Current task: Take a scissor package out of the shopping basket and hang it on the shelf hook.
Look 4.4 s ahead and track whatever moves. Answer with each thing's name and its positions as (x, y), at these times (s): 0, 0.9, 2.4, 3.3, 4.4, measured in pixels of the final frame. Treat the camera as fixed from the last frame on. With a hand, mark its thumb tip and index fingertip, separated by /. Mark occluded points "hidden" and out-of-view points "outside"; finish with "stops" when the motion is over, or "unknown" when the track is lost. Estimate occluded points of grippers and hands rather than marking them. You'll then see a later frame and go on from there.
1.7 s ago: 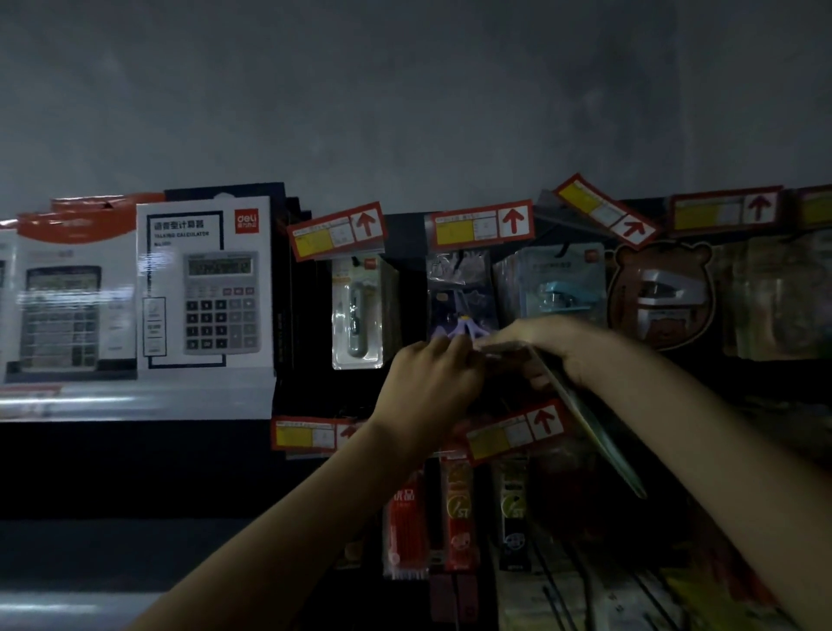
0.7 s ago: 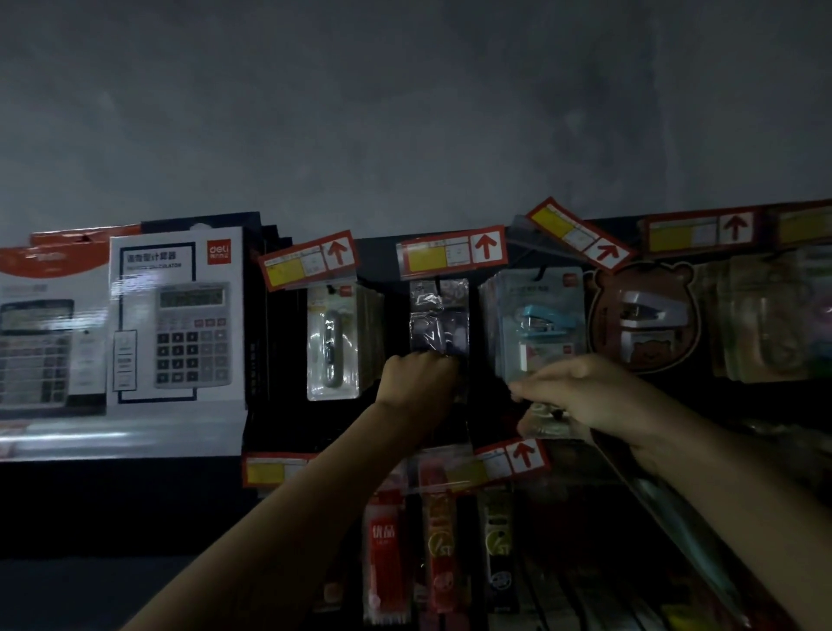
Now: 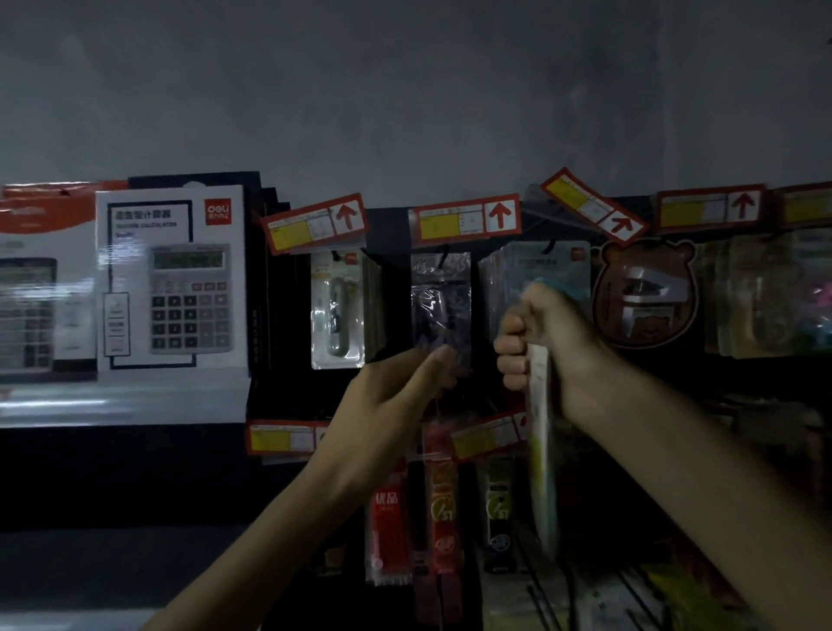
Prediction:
purple scissors package: (441, 312) (433, 310) (436, 311) (429, 274) hidden
green package of light blue scissors: (542, 445) (354, 406) (341, 407) (418, 394) (505, 369)
left hand: (451, 350)/(465, 379) (352, 376)/(365, 391) (337, 376)/(353, 394) (414, 374)/(420, 381) (432, 271)/(428, 203)
right hand: (512, 305)/(521, 322) (409, 351)/(421, 370) (411, 376)/(423, 371) (445, 363)/(444, 368) (498, 294)/(489, 295)

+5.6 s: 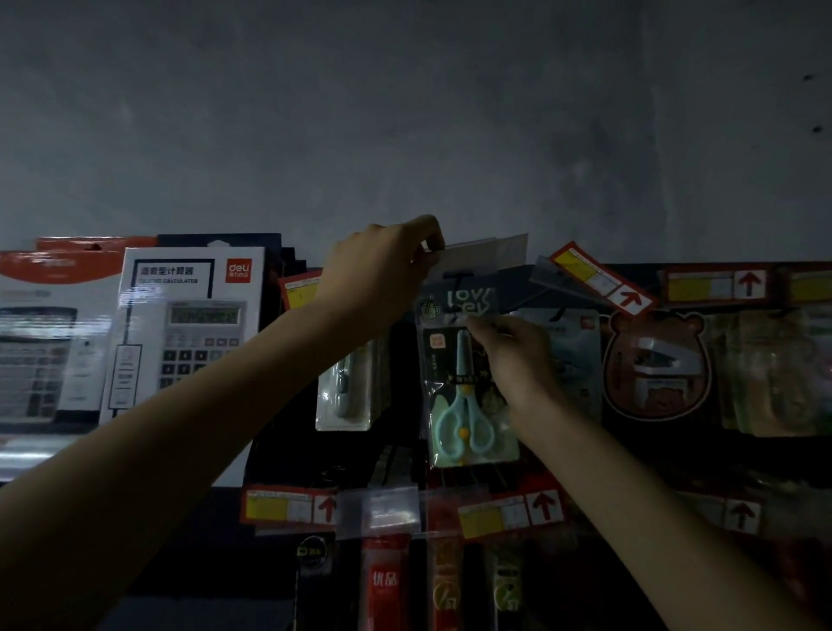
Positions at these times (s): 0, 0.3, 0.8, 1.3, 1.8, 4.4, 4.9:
red and yellow price tag holder: (473, 256) (476, 259) (478, 287) stops
left hand: (433, 248)/(436, 238) (433, 249)/(435, 244) (433, 382)/(414, 370) (437, 440)/(424, 445) (437, 418)/(427, 440) (467, 471)/(453, 472) (506, 443)/(494, 435)
right hand: (468, 314)/(462, 335) (467, 318)/(464, 333) (465, 324)/(463, 336) (474, 394)/(480, 413) (480, 428)/(487, 425) (484, 462)/(511, 510) (505, 462)/(525, 512)

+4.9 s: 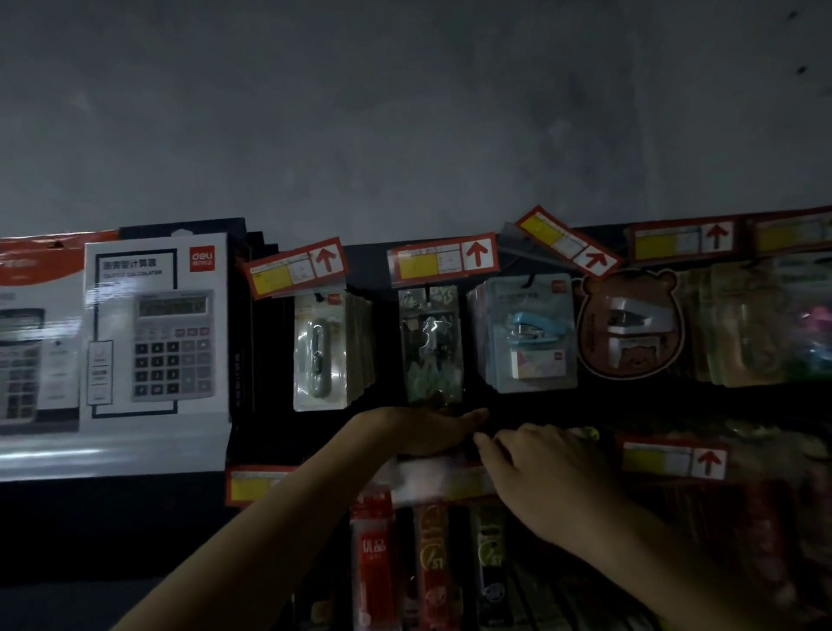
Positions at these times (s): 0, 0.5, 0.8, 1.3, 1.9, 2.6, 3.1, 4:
left hand: (485, 411)/(476, 403) (459, 435)/(452, 408) (467, 414)/(461, 415) (417, 437)/(419, 397) outside/(388, 556) unknown
right hand: (478, 428)/(500, 474) (478, 430)/(489, 459) (476, 429)/(478, 421) (442, 437)/(454, 406) (520, 615)/(519, 529) unknown

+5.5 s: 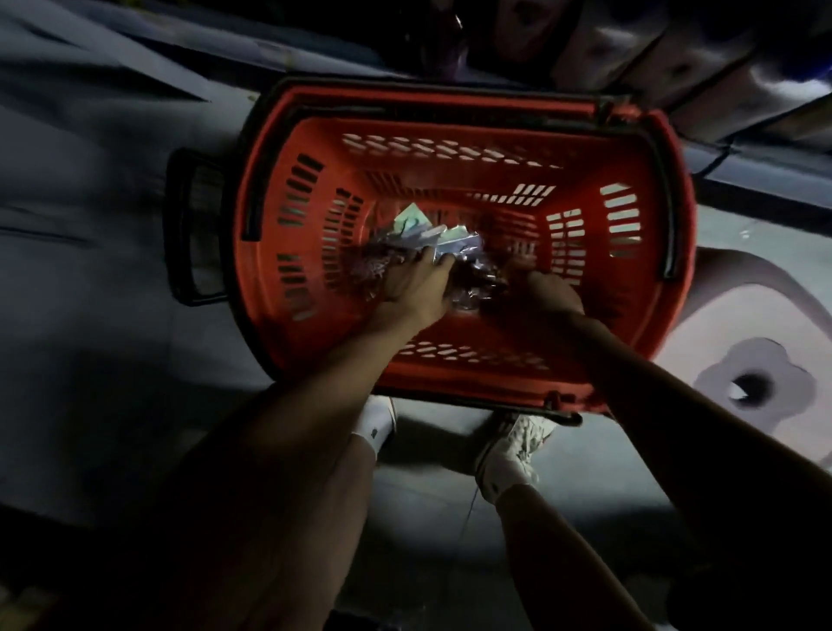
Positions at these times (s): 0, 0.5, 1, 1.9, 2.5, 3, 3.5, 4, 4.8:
purple scissors package: hidden hidden (461, 252) (470, 263) outside hidden hidden hidden hidden
brown package of pink scissors: hidden hidden (512, 270) (523, 254) (763, 103) hidden hidden hidden hidden
left hand: (454, 299)/(451, 254) (446, 267)/(450, 247) (458, 263)/(455, 260) (463, 264)/(463, 261) outside unknown

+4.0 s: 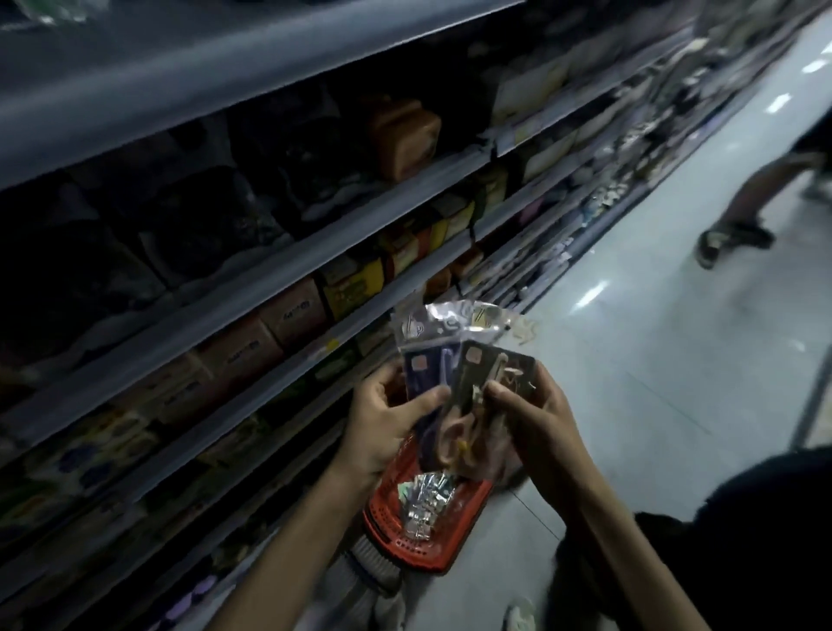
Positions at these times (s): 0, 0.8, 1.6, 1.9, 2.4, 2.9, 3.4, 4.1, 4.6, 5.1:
purple scissors package: (429, 373) outside hidden hidden hidden hidden hidden hidden hidden hidden
left hand: (443, 395)/(432, 370) outside unknown

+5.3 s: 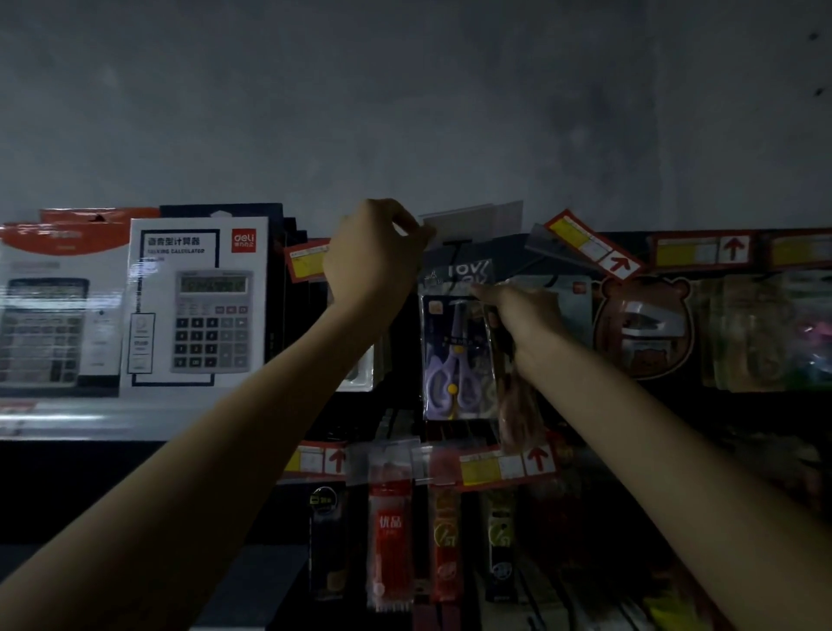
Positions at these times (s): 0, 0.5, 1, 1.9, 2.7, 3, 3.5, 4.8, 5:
purple scissors package: (458, 346) (458, 353) (462, 351) (457, 345) (451, 339) (452, 338) (455, 341) (452, 330) (453, 327)
brown package of pink scissors: (516, 390) (518, 390) (530, 408) (578, 494) (593, 479) (612, 481) (622, 489) (614, 482) (611, 485)
red and yellow price tag holder: (471, 224) (475, 254) stops
left hand: (432, 220)/(420, 228) (433, 326)/(423, 325) (446, 377)/(432, 367) (447, 379)/(433, 342) (452, 372)/(442, 370) (448, 375)/(452, 357) (453, 400)/(450, 376) (498, 415)/(477, 384) (494, 407)/(482, 361)
right hand: (468, 288)/(475, 299) (468, 293)/(475, 305) (466, 308)/(470, 327) (489, 373)/(492, 373) (485, 381)/(504, 405) (500, 378)/(515, 396) (514, 379)/(519, 398) (527, 361)/(531, 393) (530, 355)/(532, 391)

